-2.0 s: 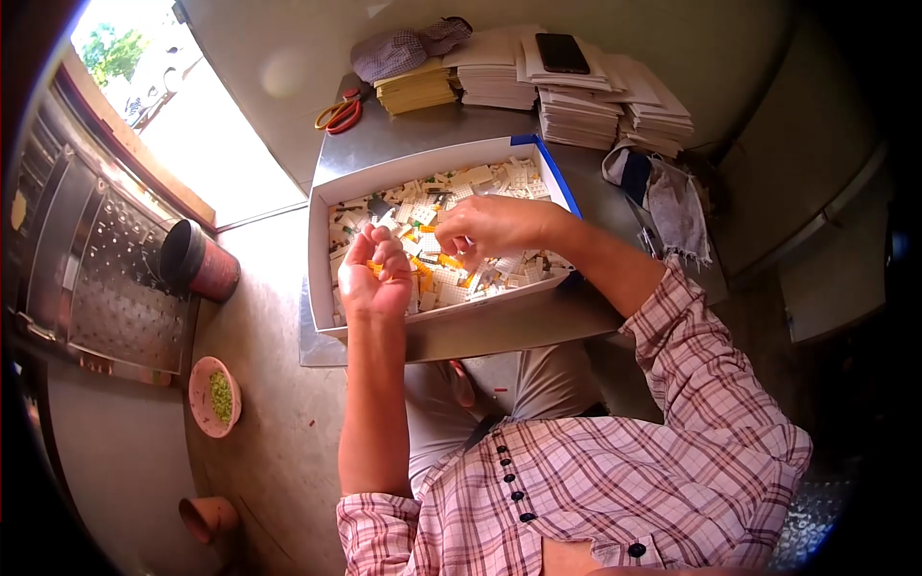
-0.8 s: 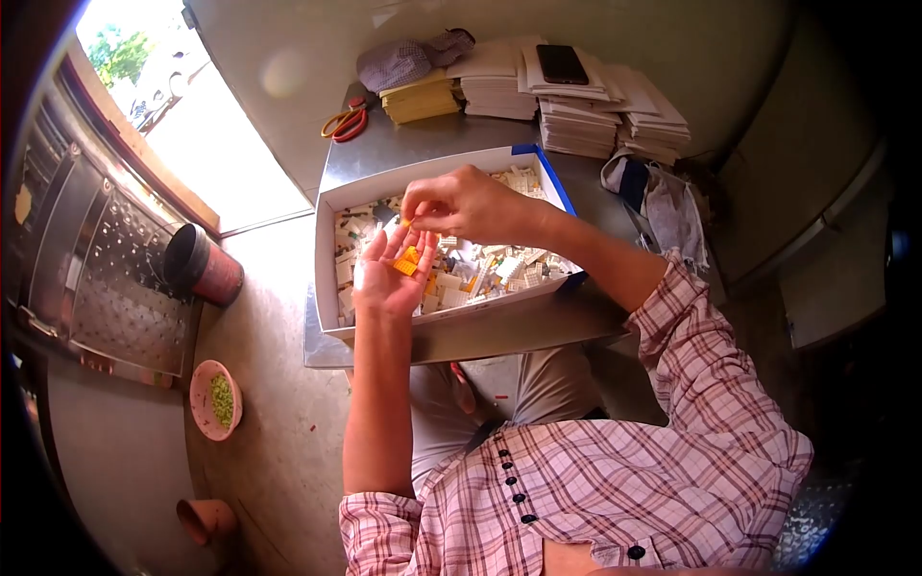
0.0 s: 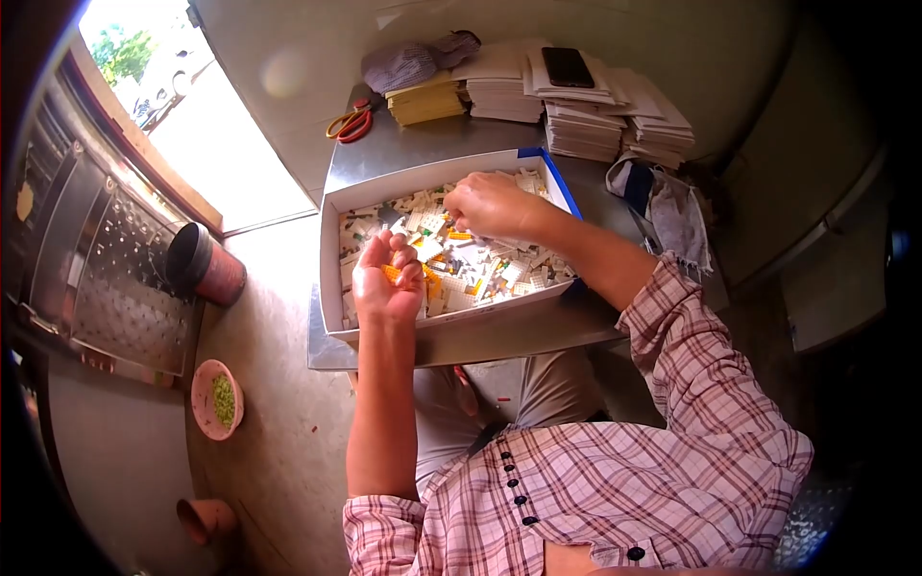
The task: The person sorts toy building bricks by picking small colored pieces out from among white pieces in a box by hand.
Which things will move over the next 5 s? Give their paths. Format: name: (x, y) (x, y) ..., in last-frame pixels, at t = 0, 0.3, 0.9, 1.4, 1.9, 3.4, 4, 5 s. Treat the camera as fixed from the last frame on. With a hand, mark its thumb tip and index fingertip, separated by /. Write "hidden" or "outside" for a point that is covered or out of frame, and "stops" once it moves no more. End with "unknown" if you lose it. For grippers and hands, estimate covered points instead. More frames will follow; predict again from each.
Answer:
left hand: (374, 235)/(383, 237) (377, 232)/(386, 234) (394, 226)/(414, 226) (393, 229)/(406, 235) (394, 228)/(408, 230) (366, 241)/(375, 244) (371, 231)/(381, 238) (384, 231)/(396, 235)
right hand: (468, 220)/(465, 217) (457, 229)/(454, 228) (424, 209)/(431, 203) (450, 213)/(449, 210) (412, 216)/(412, 213) (499, 215)/(495, 222) (476, 213)/(486, 197) (478, 193)/(476, 193)

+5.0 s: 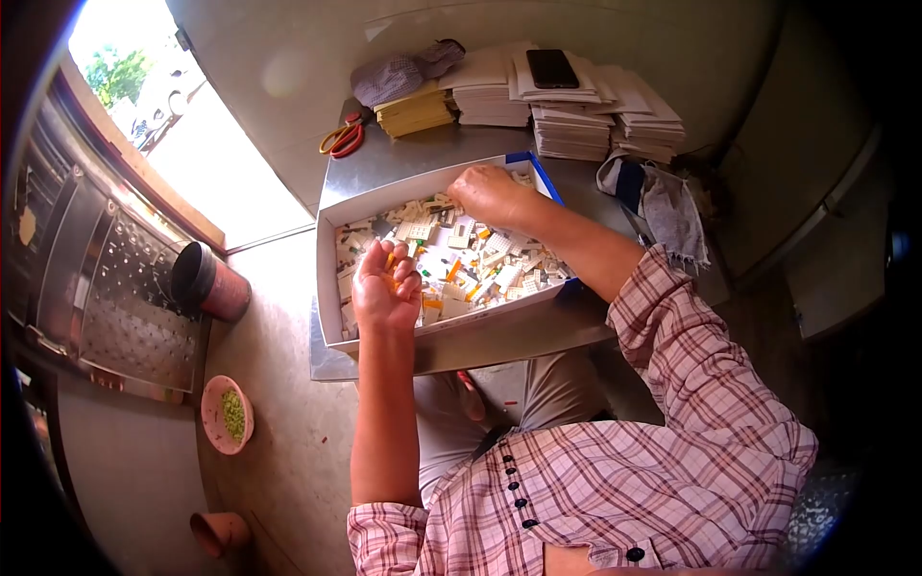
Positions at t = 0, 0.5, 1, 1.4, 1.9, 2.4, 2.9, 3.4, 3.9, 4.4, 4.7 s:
handful of orange bricks: (390, 269) (395, 265) (410, 268) (392, 269) (282, 335) (345, 405) hidden hidden hidden hidden hidden
small bunch of orange bricks: hidden hidden hidden hidden hidden hidden hidden hidden (397, 235) (339, 294) (348, 295)
left hand: (376, 244)/(387, 248) (380, 242)/(390, 245) (394, 236)/(418, 237) (372, 240)/(384, 249) (257, 307)/(265, 304) (329, 400)/(333, 395) (335, 393)/(343, 394) (261, 373)/(266, 370) (347, 250)/(375, 238) (321, 263)/(325, 267) (330, 261)/(338, 266)
right hand: (467, 201)/(466, 201) (486, 235)/(481, 227) (411, 229)/(413, 220) (449, 256)/(447, 247) (458, 275)/(456, 264) (453, 273)/(457, 259) (433, 293)/(431, 281) (440, 279)/(441, 273) (387, 246)/(389, 237) (423, 323)/(410, 319) (423, 256)/(425, 251)

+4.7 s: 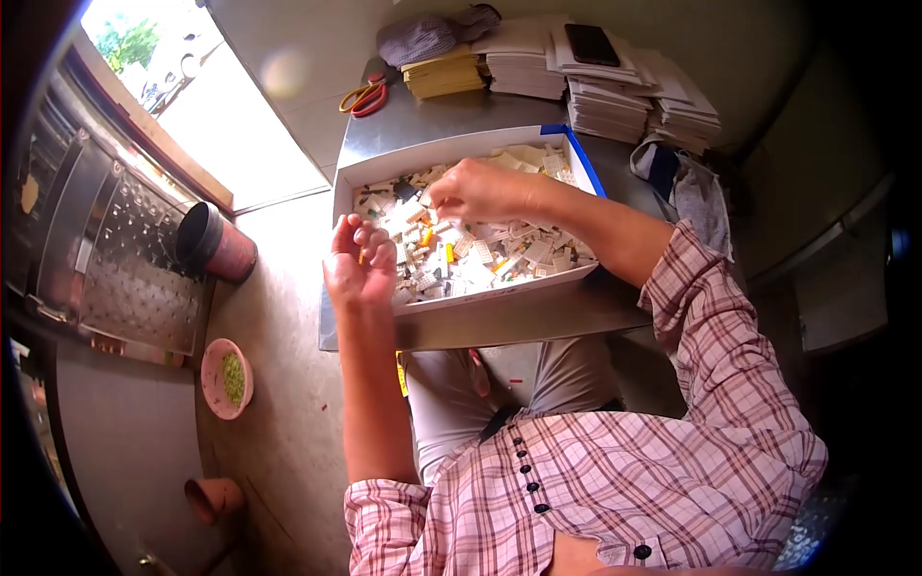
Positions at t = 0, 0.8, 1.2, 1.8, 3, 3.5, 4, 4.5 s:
left hand: (343, 218)/(351, 223) (354, 212)/(362, 216) (357, 211)/(364, 216) (373, 208)/(383, 213) (391, 207)/(400, 211) stops
right hand: (443, 219)/(446, 213) (437, 217)/(441, 205) (426, 228)/(423, 215) (425, 204)/(419, 193) (477, 179)/(468, 177) (483, 166)/(479, 165) stops

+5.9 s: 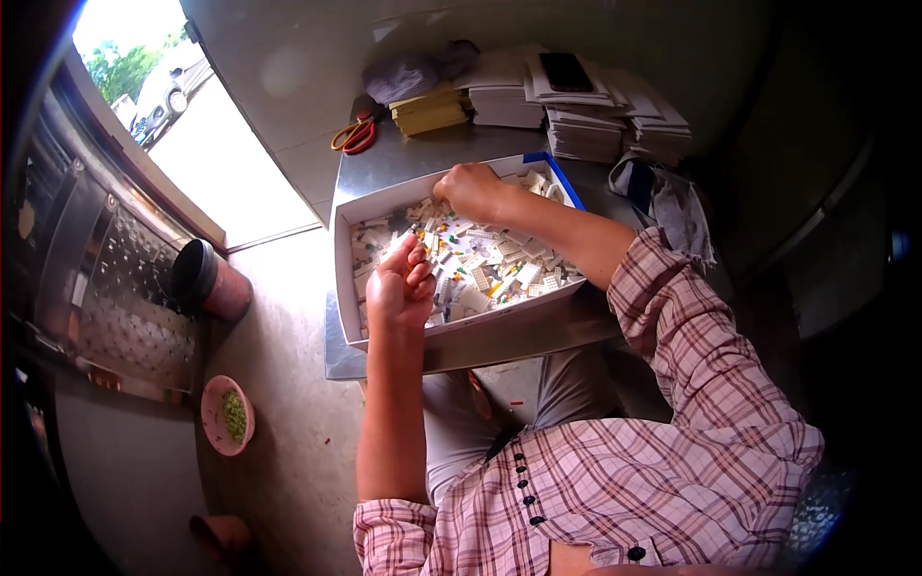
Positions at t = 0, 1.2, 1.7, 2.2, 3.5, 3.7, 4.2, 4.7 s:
small bunch of orange bricks: (408, 276) (405, 272) (402, 274) (402, 273) (393, 282) (401, 278) (388, 276) (388, 276)
left hand: (402, 242)/(410, 240) (400, 241)/(410, 244) (390, 244)/(405, 246) (392, 244)/(407, 244) (375, 252)/(389, 242) (384, 246)/(409, 240) (373, 250)/(382, 249) (375, 251)/(384, 248)
right hand: (451, 197)/(449, 200) (464, 195)/(463, 195) (427, 229)/(431, 222) (429, 208)/(433, 207) (429, 224)/(433, 219) (402, 238)/(411, 233) (434, 224)/(428, 227) (432, 227)/(427, 229)

